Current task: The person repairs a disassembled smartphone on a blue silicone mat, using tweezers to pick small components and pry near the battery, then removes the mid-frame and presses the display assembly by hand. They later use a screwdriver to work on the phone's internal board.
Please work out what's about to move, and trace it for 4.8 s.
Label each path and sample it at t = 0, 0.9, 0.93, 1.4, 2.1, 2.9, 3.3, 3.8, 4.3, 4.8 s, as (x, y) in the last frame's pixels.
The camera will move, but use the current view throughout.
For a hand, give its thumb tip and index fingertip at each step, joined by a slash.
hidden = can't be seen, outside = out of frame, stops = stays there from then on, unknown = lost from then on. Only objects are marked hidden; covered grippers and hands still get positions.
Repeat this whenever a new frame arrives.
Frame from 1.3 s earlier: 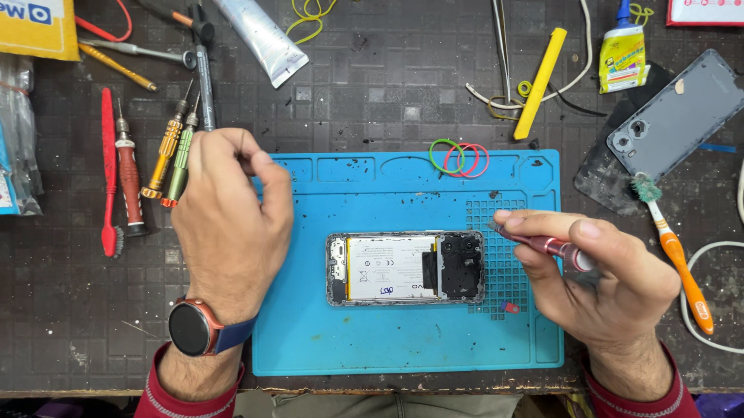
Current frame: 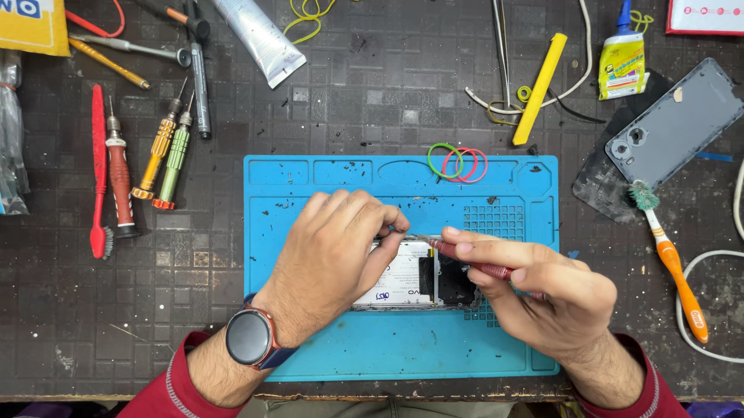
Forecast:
red metal precision screwdriver: (479, 262) (464, 263) (464, 263) (466, 261) (470, 261) (499, 227) (493, 227) (494, 229) (488, 264) (475, 293)
left hand: (398, 239)/(393, 228) (395, 240)/(393, 230) (395, 240)/(393, 230) (397, 240)/(394, 233) (397, 242)/(394, 232) (398, 242)/(398, 225) (399, 242)/(396, 227) (400, 242)/(397, 227) (398, 242)/(395, 225) (417, 299)/(408, 236)
right hand: (476, 274)/(514, 266) (461, 275)/(504, 274) (461, 275)/(503, 274) (464, 273)/(505, 269) (467, 272)/(502, 265) (501, 224)/(527, 174) (492, 224)/(516, 181) (492, 224)/(521, 182) (471, 269)/(521, 234) (458, 308)/(494, 294)

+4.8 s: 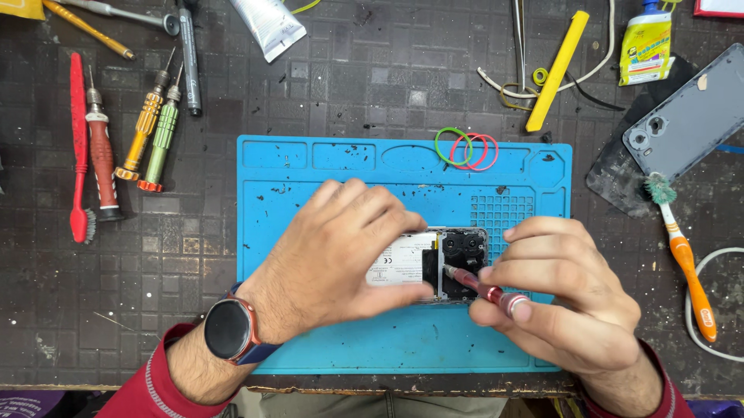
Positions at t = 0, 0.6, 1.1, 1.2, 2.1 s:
red metal precision screwdriver: (485, 289) (482, 285) (481, 282) (482, 284) (473, 280)
left hand: (421, 293)/(413, 226) (410, 313)/(420, 228) stops

